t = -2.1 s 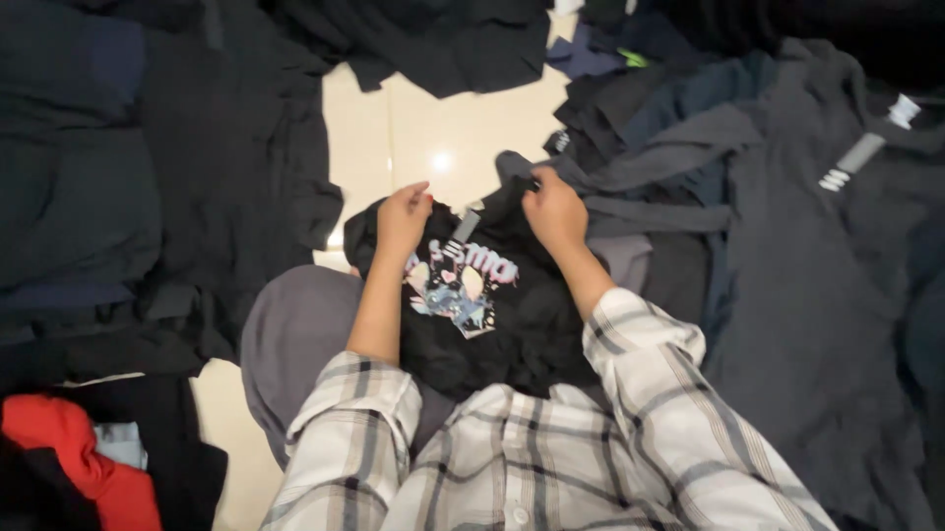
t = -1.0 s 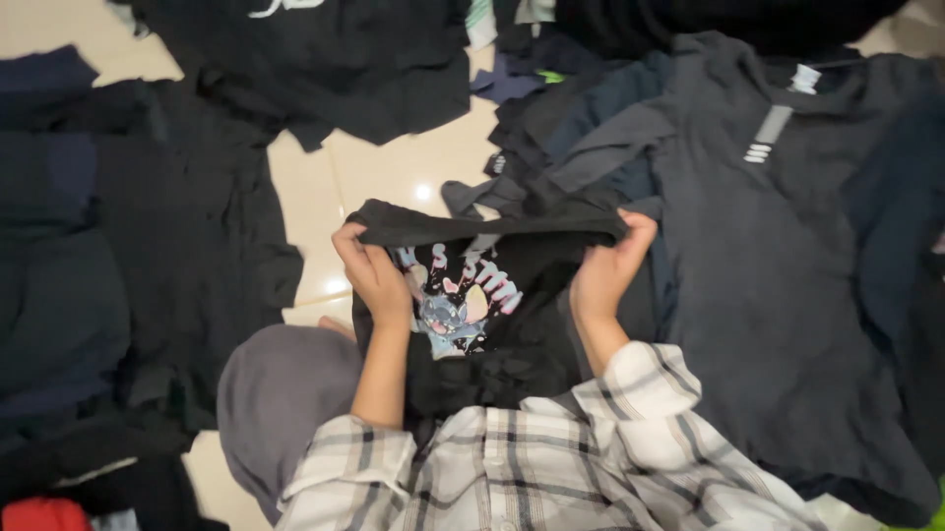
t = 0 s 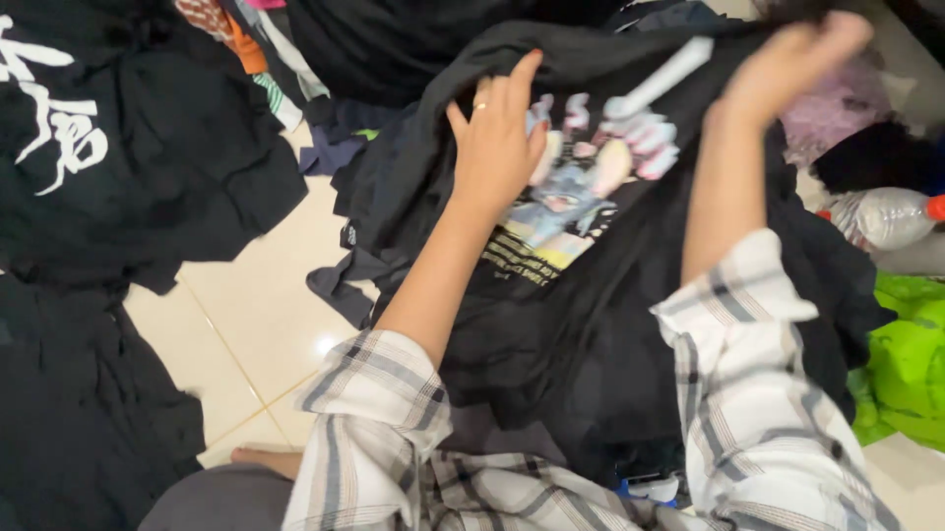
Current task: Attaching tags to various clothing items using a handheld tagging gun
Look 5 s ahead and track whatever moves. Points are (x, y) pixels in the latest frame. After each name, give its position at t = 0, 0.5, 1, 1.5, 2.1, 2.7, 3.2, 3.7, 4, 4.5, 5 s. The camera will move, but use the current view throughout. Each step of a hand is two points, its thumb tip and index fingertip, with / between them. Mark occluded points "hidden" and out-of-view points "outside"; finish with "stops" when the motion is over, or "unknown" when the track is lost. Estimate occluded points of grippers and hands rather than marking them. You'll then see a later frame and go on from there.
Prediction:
black Stitch print T-shirt: (569, 221) (528, 227) (526, 225) (583, 260) (567, 252) (610, 245) (610, 253) stops
left hand: (541, 136)/(535, 64) (423, 299)/(411, 272) (420, 329)/(413, 320) (560, 434)/(563, 411) (584, 292)/(583, 251) (595, 326)/(593, 285) (592, 329)/(583, 293) (589, 328)/(582, 292) (576, 302)/(574, 260) (304, 298)/(263, 260) (75, 517)/(17, 521)
right hand: (835, 55)/(841, 29) (633, 249)/(631, 277) (614, 335)/(613, 318) (782, 373)/(783, 357) (661, 157)/(677, 147) (680, 157)/(712, 121) (579, 239)/(588, 207) (578, 239)/(587, 206) (578, 233)/(587, 200) (451, 175)/(445, 128) (168, 345)/(122, 320)

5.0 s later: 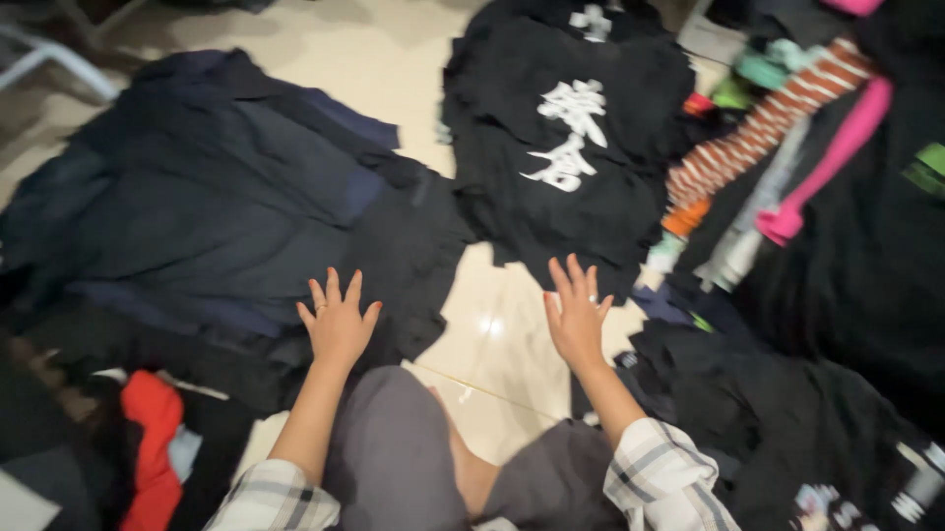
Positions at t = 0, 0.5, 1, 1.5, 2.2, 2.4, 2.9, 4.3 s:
dark blue-grey shirt: (199, 199) (191, 200) (221, 261) (374, 325) (528, 426) (530, 417) (503, 398) (539, 376)
left hand: (378, 307)/(359, 276) (315, 298)/(312, 291) (430, 380)/(435, 381) (493, 449)/(499, 429) (516, 479)/(504, 482) (476, 347)/(479, 348) (450, 350)/(448, 339) (487, 451)/(494, 446)
right hand: (549, 296)/(551, 263) (381, 300)/(371, 273) (401, 303)/(375, 273) (547, 323)/(540, 310) outside (556, 473)/(546, 441) (521, 341)/(521, 318) (585, 456)/(589, 449)

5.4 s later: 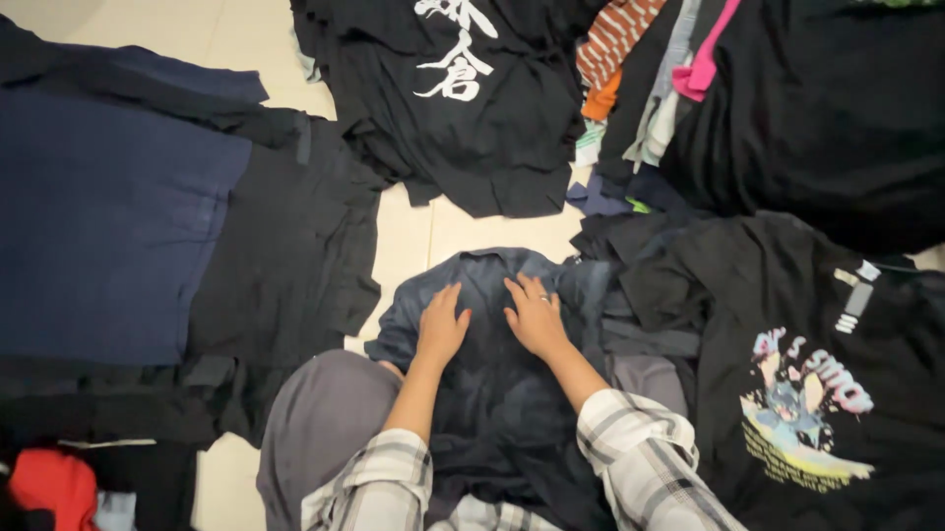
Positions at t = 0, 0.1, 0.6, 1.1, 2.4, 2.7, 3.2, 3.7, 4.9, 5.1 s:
dark blue-grey shirt: (495, 361) (492, 357) (488, 353) (485, 343) (498, 335) stops
left hand: (468, 310)/(459, 284) (459, 307)/(446, 280) (440, 289)/(431, 280) (438, 284)/(433, 270) (480, 279)/(476, 244) (493, 287)/(491, 244) (671, 406)/(701, 356) outside outside outside
right hand: (507, 310)/(506, 281) (510, 301)/(512, 272) (513, 281)/(516, 269) (510, 270)/(512, 257) (484, 271)/(482, 243) (497, 281)/(494, 248) (697, 390)/(697, 370) outside outside outside

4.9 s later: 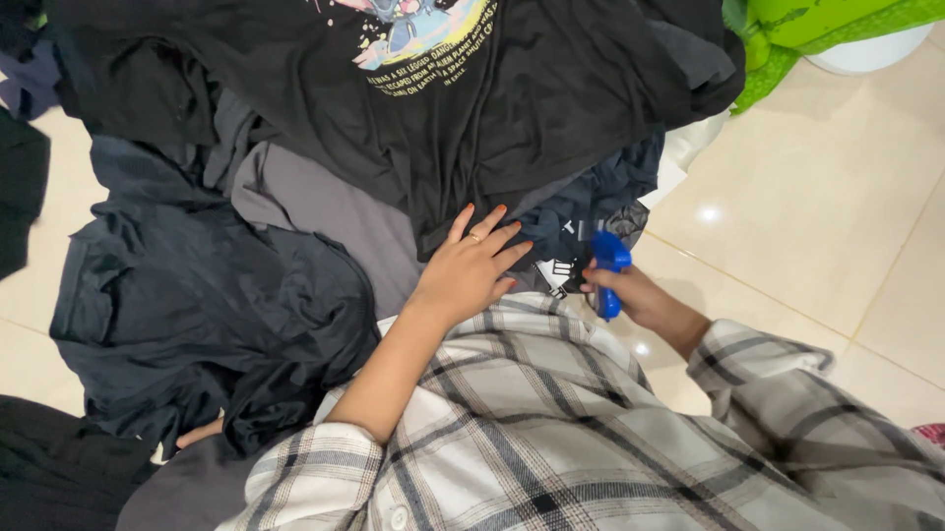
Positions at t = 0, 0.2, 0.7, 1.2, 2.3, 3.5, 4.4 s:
blue tagging gun: (610, 268) (600, 272) (591, 258) (601, 254) (624, 243) (200, 305) (258, 321)
black and white striped tag: hidden hidden hidden (579, 267) (573, 261) (144, 386) (174, 358)
left hand: (512, 285)/(526, 249) (513, 285)/(525, 250) (512, 286)/(525, 251) (513, 287)/(523, 252) (521, 286)/(523, 250) (165, 392)/(129, 390) (191, 366)/(166, 359)
right hand: (583, 277)/(588, 265) (570, 279)/(581, 265) (569, 265)/(583, 252) (583, 267)/(596, 249) (598, 282)/(583, 242) (184, 342)/(184, 328) (246, 343)/(242, 347)

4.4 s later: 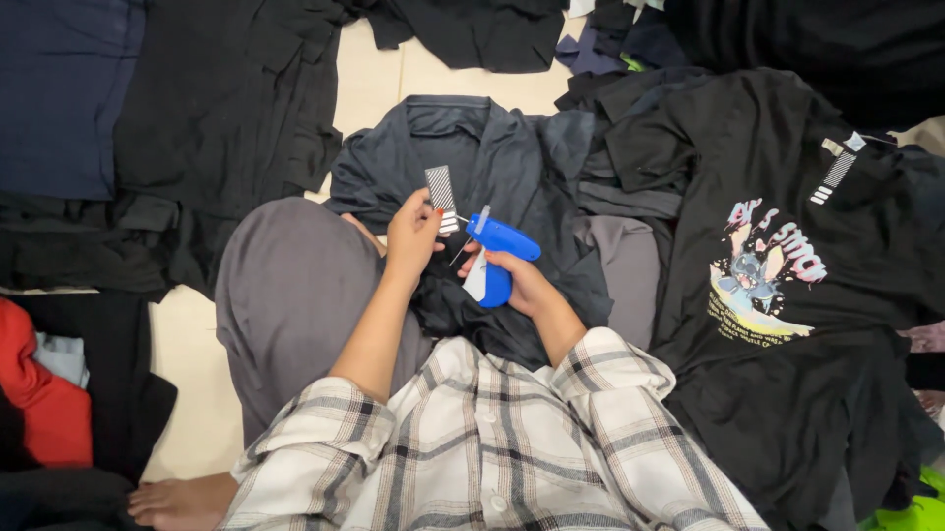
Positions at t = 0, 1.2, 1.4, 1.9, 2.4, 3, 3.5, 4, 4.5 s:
dark blue-grey shirt: (472, 207) (472, 207) (472, 207) (472, 207) (472, 207) (478, 208) (478, 216) (468, 223) (490, 236)
black and white striped tag: (442, 198) (460, 219) (461, 219) (469, 229) (470, 238) (465, 241) (458, 240) (475, 236) (475, 248)
left hand: (441, 213)/(435, 191) (450, 231)/(460, 204) (450, 232)/(460, 205) (460, 239)/(475, 216) (469, 248)/(472, 222) (444, 110)/(439, 86) (425, 120)/(428, 122) (438, 166)/(442, 158) (448, 214)/(455, 203)
right hand: (485, 252)/(467, 246) (492, 243)/(474, 237) (492, 243)/(474, 236) (487, 242)/(474, 236) (479, 245)/(478, 237) (474, 244)/(467, 243) (475, 242)/(470, 240) (496, 234)/(479, 237) (499, 246)/(479, 254)

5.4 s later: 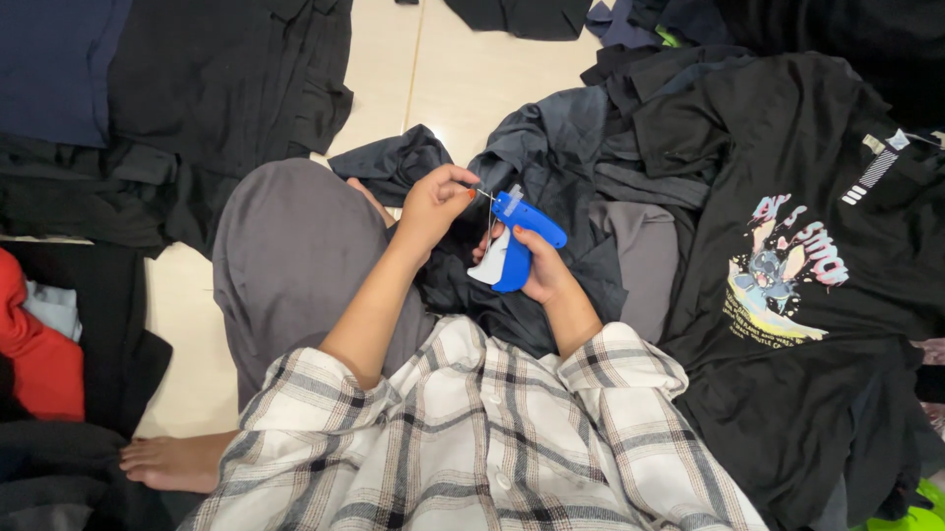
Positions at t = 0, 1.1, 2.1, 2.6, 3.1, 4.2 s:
blue tagging gun: (518, 236) (521, 240) (511, 232) (518, 231) (539, 226) (744, 309)
black and white striped tag: (489, 229) (483, 234) (476, 231) (462, 204) (449, 199) (476, 238)
left hand: (468, 197)/(475, 179) (477, 206)/(480, 205) (479, 212)/(483, 202) (453, 190)/(453, 180) (440, 182)/(442, 165) (652, 259)/(670, 258)
right hand: (513, 228)/(491, 235) (505, 230)/(491, 234) (491, 241)/(497, 230) (491, 232)/(493, 228) (511, 222)/(510, 220) (666, 296)/(679, 283)

